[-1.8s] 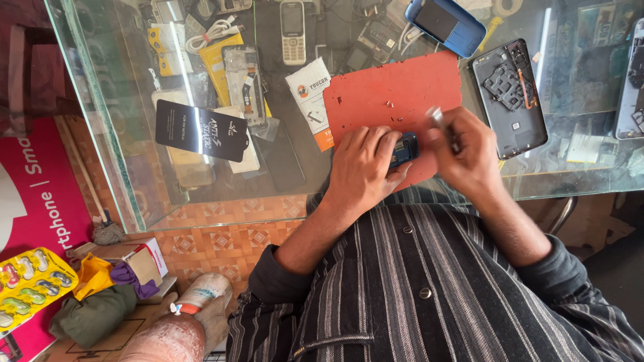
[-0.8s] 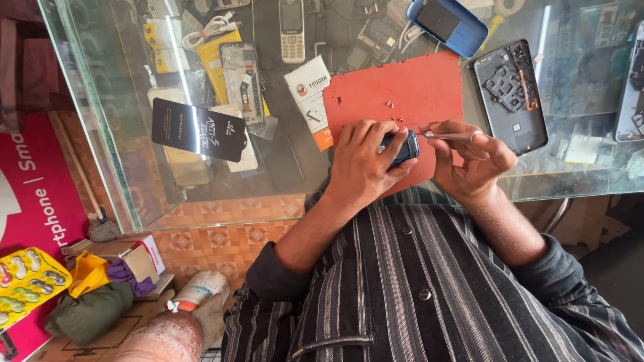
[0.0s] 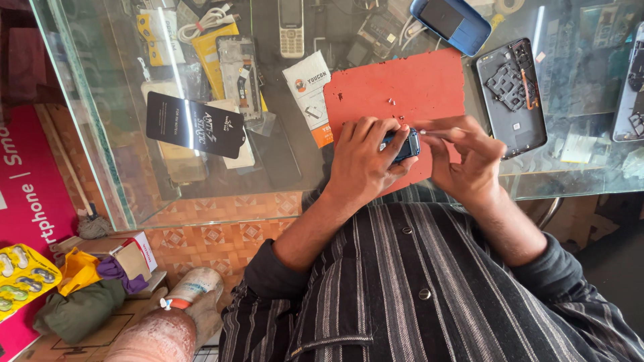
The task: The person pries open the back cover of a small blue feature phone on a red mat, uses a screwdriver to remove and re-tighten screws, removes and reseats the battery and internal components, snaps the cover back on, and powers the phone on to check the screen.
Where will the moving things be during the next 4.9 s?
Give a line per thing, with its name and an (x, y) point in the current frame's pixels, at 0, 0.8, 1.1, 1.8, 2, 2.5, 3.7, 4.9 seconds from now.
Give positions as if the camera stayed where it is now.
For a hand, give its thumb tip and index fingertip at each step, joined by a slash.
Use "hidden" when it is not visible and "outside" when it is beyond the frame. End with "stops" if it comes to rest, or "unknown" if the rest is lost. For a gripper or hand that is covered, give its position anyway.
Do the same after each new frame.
silver precision screwdriver: (445, 135) (442, 142) (442, 140) (451, 140) (484, 146) (439, 181) (428, 182) (424, 177)
left hand: (411, 162)/(406, 129) (408, 162)/(405, 131) (411, 162)/(404, 131) (417, 157)/(400, 125) (416, 164)/(400, 137) (403, 164)/(403, 139) (401, 162)/(395, 126) (398, 162)/(396, 130)
right hand: (424, 134)/(449, 124) (421, 138)/(453, 141) (425, 137)/(457, 140) (430, 137)/(473, 138) (471, 142)/(513, 135) (440, 181)/(445, 167) (431, 183)/(430, 169) (432, 177)/(424, 184)

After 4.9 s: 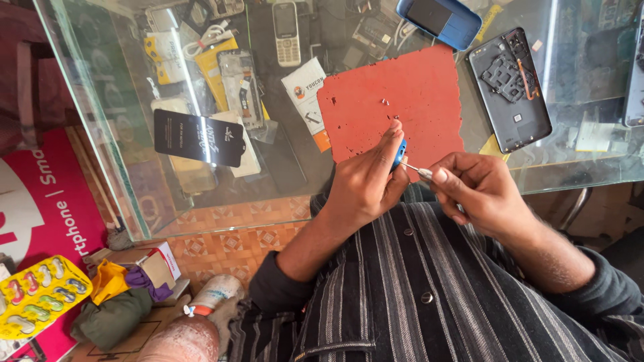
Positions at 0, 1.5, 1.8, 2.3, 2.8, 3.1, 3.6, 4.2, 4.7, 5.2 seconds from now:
small blue feature phone: (399, 156) (373, 175) (357, 155) (382, 172) (387, 172) (390, 170) (392, 170) (392, 171) (399, 170) (388, 159)
silver precision screwdriver: (429, 175) (399, 117) (399, 109) (404, 165) (401, 164) (400, 160) (405, 155) (405, 156) (405, 149) (426, 175)
left hand: (400, 161)/(394, 130) (387, 177)/(382, 165) (347, 165)/(347, 143) (387, 179)/(383, 150) (391, 175)/(385, 147) (394, 172)/(390, 144) (396, 171)/(392, 141) (397, 172)/(393, 147) (396, 171)/(400, 151) (378, 161)/(373, 137)
right hand: (436, 174)/(430, 183) (403, 122)/(409, 115) (399, 119)/(408, 112) (399, 160)/(400, 154) (408, 163)/(402, 153) (410, 164)/(402, 151) (411, 163)/(406, 151) (405, 162)/(409, 152) (400, 159)/(408, 147) (425, 177)/(423, 156)

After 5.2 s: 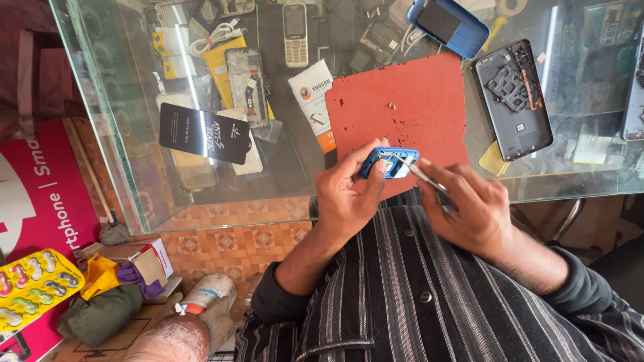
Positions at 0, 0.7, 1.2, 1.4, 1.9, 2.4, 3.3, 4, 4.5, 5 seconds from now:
small blue feature phone: (391, 163) (393, 165) (394, 165) (395, 165) (402, 167) (404, 167) (408, 166) (410, 167) stops
silver precision screwdriver: (428, 180) (411, 179) (411, 178) (411, 178) (436, 191) (430, 187) (432, 190) (449, 199) (436, 195) (454, 205)
left hand: (381, 165)/(377, 140) (384, 165)/(379, 138) (384, 166)/(380, 139) (385, 166)/(381, 139) (397, 173)/(391, 143) (399, 176)/(394, 143) (402, 178)/(397, 147) (404, 181)/(399, 149) (405, 187)/(402, 155) (407, 191)/(404, 160)
right hand: (427, 181)/(426, 161) (419, 185)/(419, 173) (418, 183)/(419, 175) (417, 183)/(418, 175) (429, 196)/(436, 178) (431, 195)/(435, 181) (431, 196)/(441, 189) (435, 201)/(448, 191) (438, 201)/(441, 191) (441, 208)/(448, 192)

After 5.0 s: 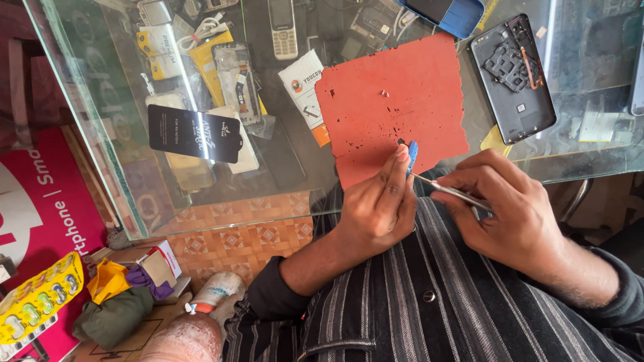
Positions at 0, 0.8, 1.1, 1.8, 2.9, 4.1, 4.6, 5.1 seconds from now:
small blue feature phone: (412, 157) (412, 157) (411, 155) (407, 154) (379, 143) (392, 147) (402, 132) (403, 129)
silver precision screwdriver: (455, 193) (449, 185) (439, 181) (430, 174) (410, 127) (426, 127) (453, 114) (408, 145)
left hand: (406, 181)/(400, 149) (404, 182)/(402, 147) (405, 178)/(400, 145) (402, 175)/(397, 138) (382, 154)/(375, 131) (360, 118)/(364, 106) (376, 92)/(374, 94) (392, 126)/(396, 131)
right hand: (441, 196)/(448, 179) (440, 193)/(447, 174) (441, 189)/(445, 182) (435, 178)/(436, 184) (410, 136)/(403, 119) (421, 135)/(409, 117) (437, 114)/(440, 105) (412, 137)/(407, 128)

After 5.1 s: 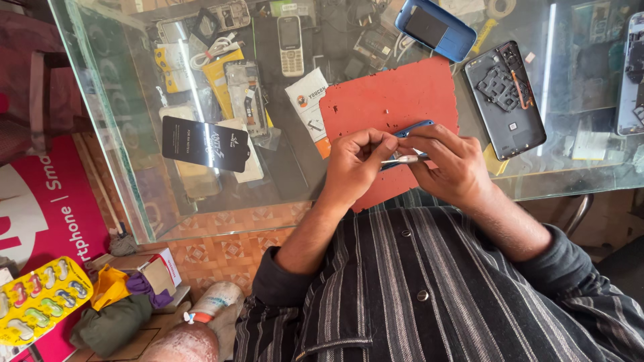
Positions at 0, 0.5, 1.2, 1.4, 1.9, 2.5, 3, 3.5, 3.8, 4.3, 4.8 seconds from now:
small blue feature phone: (402, 144) (390, 152) (390, 158) (391, 158) (393, 156) (398, 153) (403, 145) stops
silver precision screwdriver: (406, 159) (408, 136) (400, 147) (398, 149) (401, 151) (429, 140) (567, 62) (534, 54) (547, 49) (542, 46) (542, 57)
left hand: (392, 141)/(396, 146) (397, 156)/(382, 137) (399, 170)/(382, 144) (401, 171)/(381, 143) (402, 169)/(382, 139) stops
right hand: (411, 151)/(406, 143) (408, 142)/(411, 130) (409, 151)/(406, 141) (410, 153)/(404, 141) (413, 157)/(403, 140) (423, 144)/(421, 131) (555, 71)/(561, 63) (534, 60)/(540, 58) (541, 56)/(548, 55) (542, 57)/(555, 54) (544, 64)/(544, 57)

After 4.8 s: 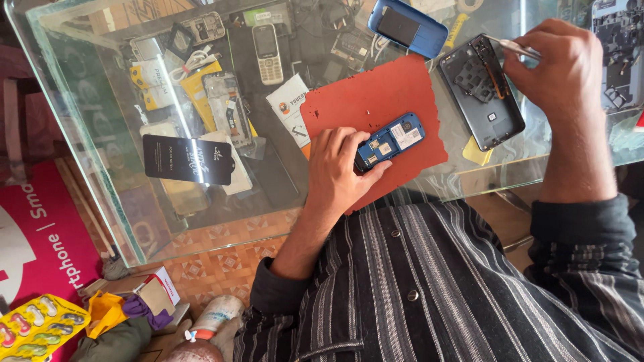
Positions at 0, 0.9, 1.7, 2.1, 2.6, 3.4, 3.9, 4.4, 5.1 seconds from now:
silver precision screwdriver: (514, 47) (487, 45) (430, 155) (406, 162) (401, 158) (408, 170) (409, 169) (407, 172) (406, 164)
left hand: (386, 165)/(366, 137) (387, 165)/(368, 138) (392, 157)/(366, 128) (379, 149)/(371, 131) (380, 149)/(372, 134) (382, 157)/(373, 150) (385, 158)/(378, 157) (383, 159)/(377, 157) (381, 151)/(371, 141)
right hand: (517, 54)/(516, 47) (480, 64)/(480, 70) (426, 151)/(419, 134) (413, 168)/(406, 153) (413, 170)/(403, 154) (415, 183)/(418, 172) (415, 171)/(419, 167) (412, 172)/(420, 179) (413, 175)/(409, 159)

